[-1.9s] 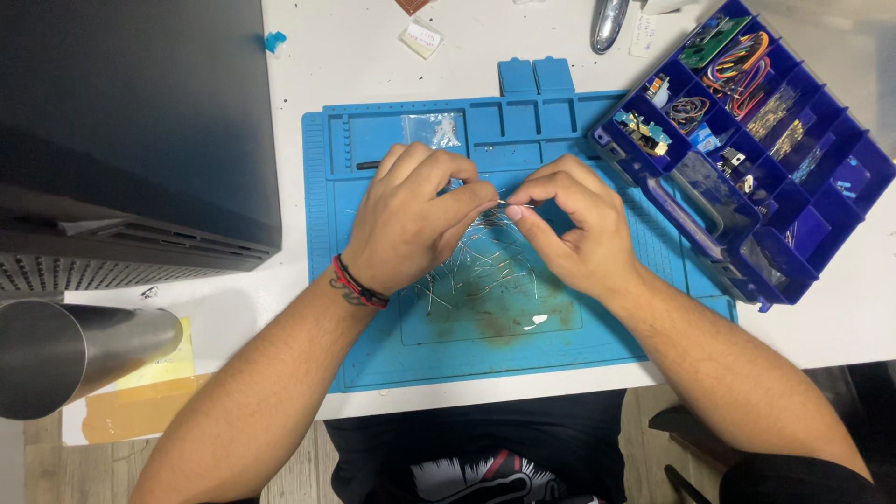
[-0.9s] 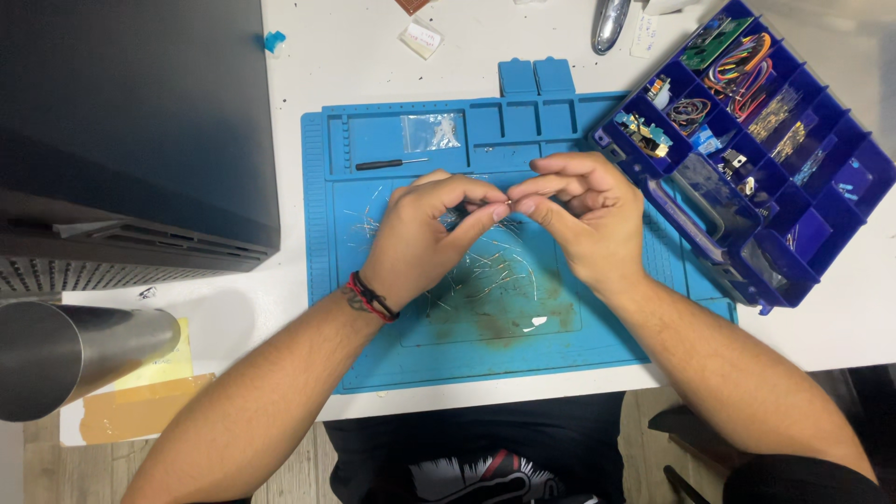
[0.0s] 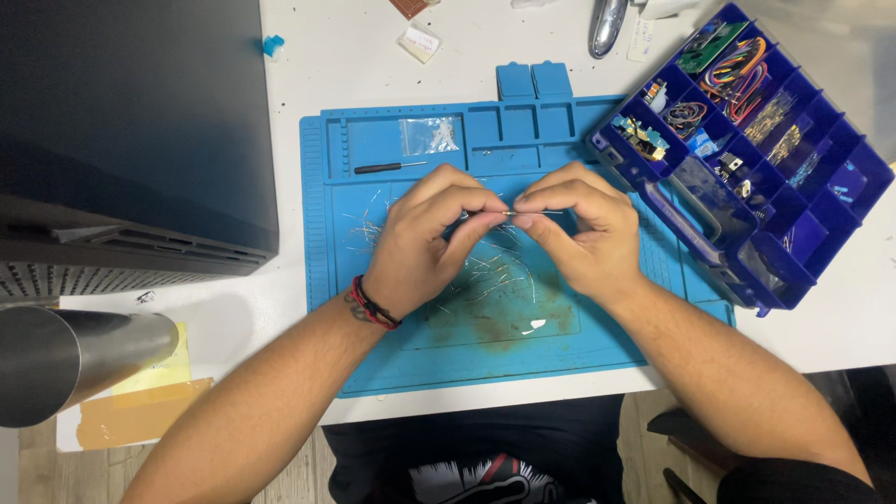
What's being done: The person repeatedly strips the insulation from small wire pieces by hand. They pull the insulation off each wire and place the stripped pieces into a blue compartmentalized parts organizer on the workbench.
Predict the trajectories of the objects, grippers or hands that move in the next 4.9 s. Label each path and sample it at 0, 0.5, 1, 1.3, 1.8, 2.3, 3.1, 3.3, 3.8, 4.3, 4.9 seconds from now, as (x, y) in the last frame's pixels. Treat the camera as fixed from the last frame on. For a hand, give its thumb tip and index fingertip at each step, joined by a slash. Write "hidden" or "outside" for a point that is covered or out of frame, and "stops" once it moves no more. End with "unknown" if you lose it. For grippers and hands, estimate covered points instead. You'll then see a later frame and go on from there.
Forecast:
left hand: (499, 213)/(504, 211) (501, 214)/(506, 212) (500, 214)/(505, 212) (500, 210)/(499, 207) (498, 214)/(503, 201) (501, 218)/(510, 207) (508, 222)/(507, 219) (509, 223)/(508, 219) (510, 227)/(510, 222) (511, 227)/(510, 224) (456, 186)/(477, 173)
right hand: (516, 213)/(519, 208) (517, 211)/(524, 208) (520, 211)/(527, 205) (528, 208)/(534, 200) (512, 213)/(516, 203) (515, 213)/(516, 204) (783, 114)/(819, 130) (882, 115)/(872, 118) (835, 153)/(793, 136) (847, 144)/(795, 131) (604, 191)/(585, 174)

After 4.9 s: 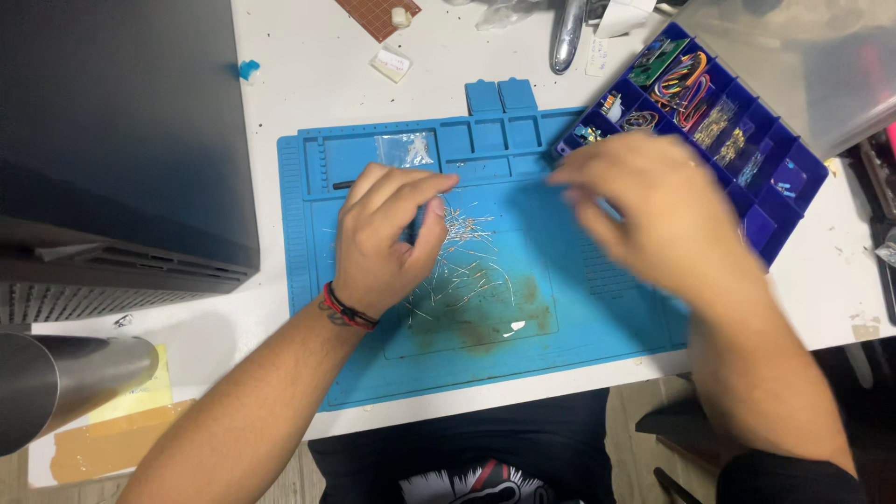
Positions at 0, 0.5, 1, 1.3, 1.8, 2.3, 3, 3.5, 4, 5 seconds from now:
left hand: (433, 195)/(452, 183) (425, 202)/(458, 175) (464, 213)/(467, 210) (468, 214)/(469, 214) (463, 208)/(466, 209) (469, 214)/(472, 208) (467, 207)/(463, 192) (428, 201)/(441, 171) (408, 209)/(430, 203) (461, 210)/(463, 207)
right hand: (571, 195)/(553, 180) (471, 214)/(475, 210) (478, 215)/(482, 212) (480, 215)/(481, 214) (492, 202)/(499, 203) (496, 202)/(500, 198) (800, 129)/(810, 126) (736, 123)/(753, 107) (467, 229)/(463, 211) (479, 214)/(482, 203)

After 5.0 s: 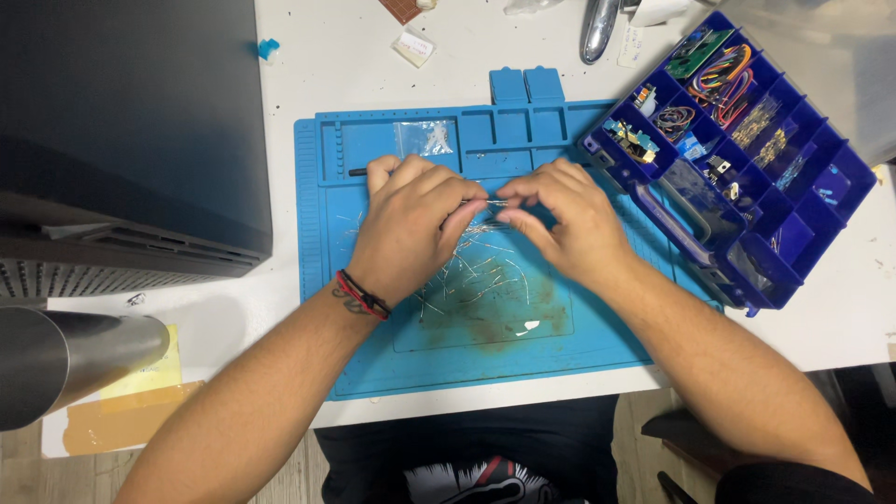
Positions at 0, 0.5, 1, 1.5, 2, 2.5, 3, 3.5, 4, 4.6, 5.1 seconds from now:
left hand: (480, 203)/(482, 199) (482, 206)/(479, 208) (477, 199)/(477, 199) (480, 204)/(478, 204) (478, 202)/(475, 213) (483, 204)/(477, 213) (485, 208)/(480, 212) (493, 215)/(495, 211) (490, 212)/(492, 208) (492, 216)/(492, 198) (500, 224)/(500, 211)
right hand: (498, 207)/(501, 197) (516, 198)/(516, 198) (508, 208)/(514, 199) (516, 198)/(522, 191) (797, 121)/(811, 119) (778, 143)/(813, 126) (667, 149)/(672, 136) (509, 213)/(507, 210) (522, 209)/(526, 201) (521, 219)/(532, 216) (511, 225)/(506, 222)

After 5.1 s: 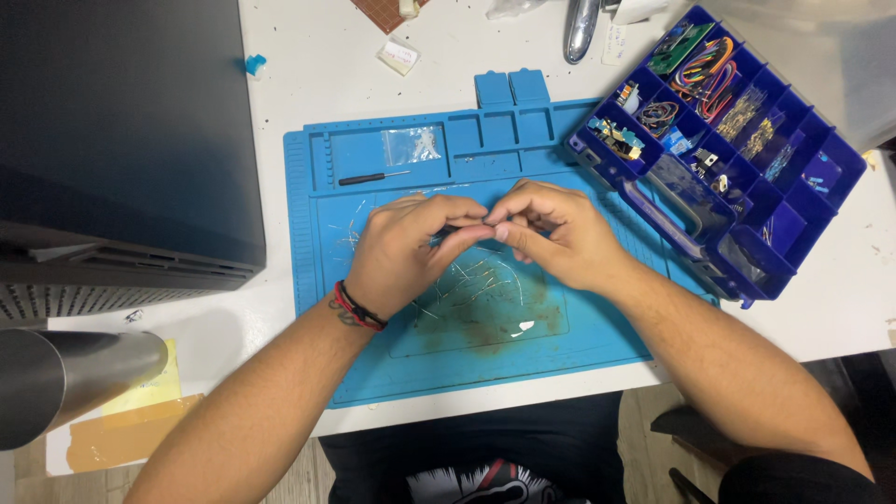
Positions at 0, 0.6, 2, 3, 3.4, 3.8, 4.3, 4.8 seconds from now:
left hand: (485, 227)/(484, 214) (491, 236)/(476, 234) (484, 225)/(485, 202) (479, 224)/(491, 219) (480, 228)/(492, 225) (481, 223)/(488, 216) stops
right hand: (497, 228)/(492, 224) (776, 101)/(785, 102) (502, 218)/(489, 207) (501, 217)/(502, 214) (504, 217)/(507, 224) (510, 213)/(508, 212) (507, 215)/(504, 218) (507, 222)/(511, 207)

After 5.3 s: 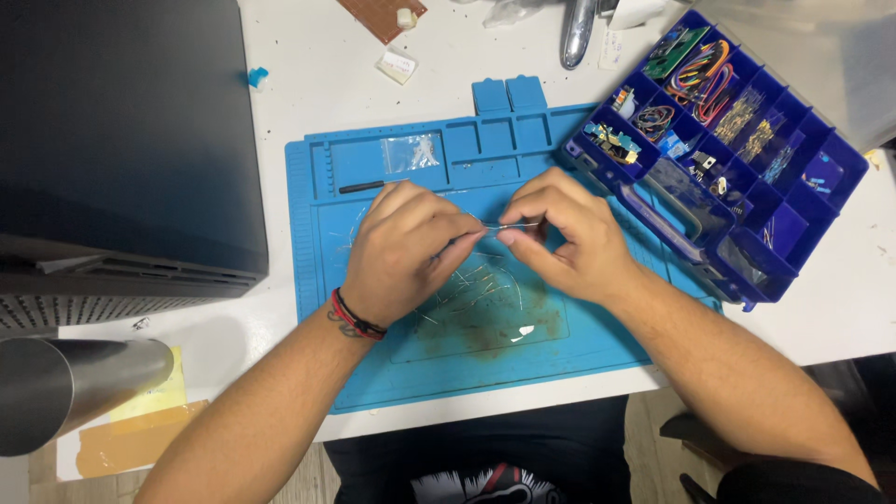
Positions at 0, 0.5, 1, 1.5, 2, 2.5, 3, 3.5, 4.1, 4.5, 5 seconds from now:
small resistor with wire leads: hidden hidden hidden hidden hidden hidden hidden hidden (485, 225) (489, 213) (504, 213)
left hand: (478, 228)/(477, 230) (482, 240)/(486, 240) (477, 229)/(482, 213) (480, 223)/(481, 218) (480, 227)/(481, 219) (461, 211)/(469, 200) (360, 188)/(377, 148) (383, 188)/(416, 162) (472, 229)/(475, 223) (469, 220)/(479, 212) (487, 244)/(483, 202)
right hand: (499, 229)/(504, 223) (500, 231)/(502, 230) (550, 192)/(547, 198) (821, 139)/(820, 127) (820, 127)/(828, 80) (806, 110)/(817, 78) (493, 233)/(487, 212) (477, 241)/(487, 236) (492, 234)/(491, 224) (505, 214)/(501, 205) (508, 211)/(511, 206)

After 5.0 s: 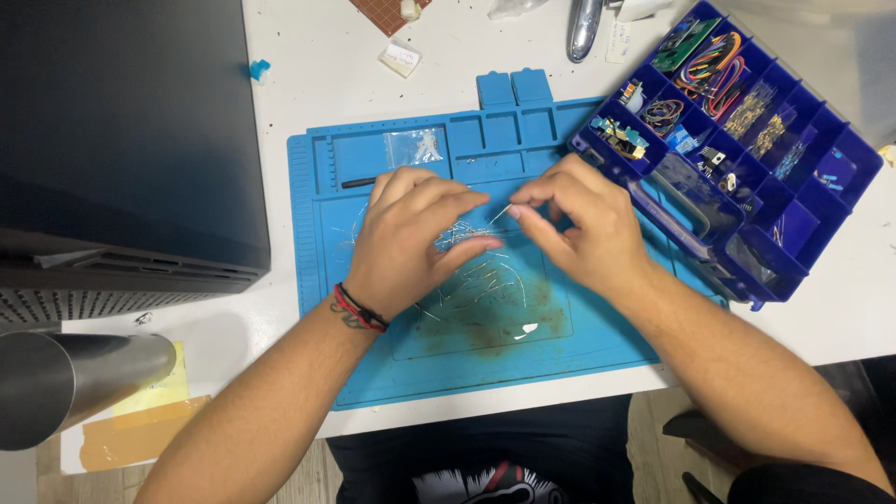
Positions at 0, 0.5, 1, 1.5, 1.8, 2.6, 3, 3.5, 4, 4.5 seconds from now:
small resistor with wire leads: (508, 207) (496, 222) (483, 212) (497, 230) (495, 230) (498, 227) (520, 206) hidden hidden hidden
left hand: (491, 239)/(488, 197) (485, 225)/(489, 222) (473, 214)/(477, 211) (490, 233)/(489, 225) (488, 231)/(486, 233) (485, 228)/(486, 230) (478, 217)/(479, 217) (484, 218)/(478, 221) (483, 218)/(476, 224) (410, 175)/(417, 157)
right hand: (512, 205)/(515, 200) (505, 213)/(527, 227) (525, 205)/(538, 207) (504, 228)/(512, 228) (504, 228)/(509, 228) (501, 225)/(502, 222) (522, 206)/(526, 204) (830, 127)/(836, 118) (835, 78)/(844, 77) (515, 233)/(513, 202)

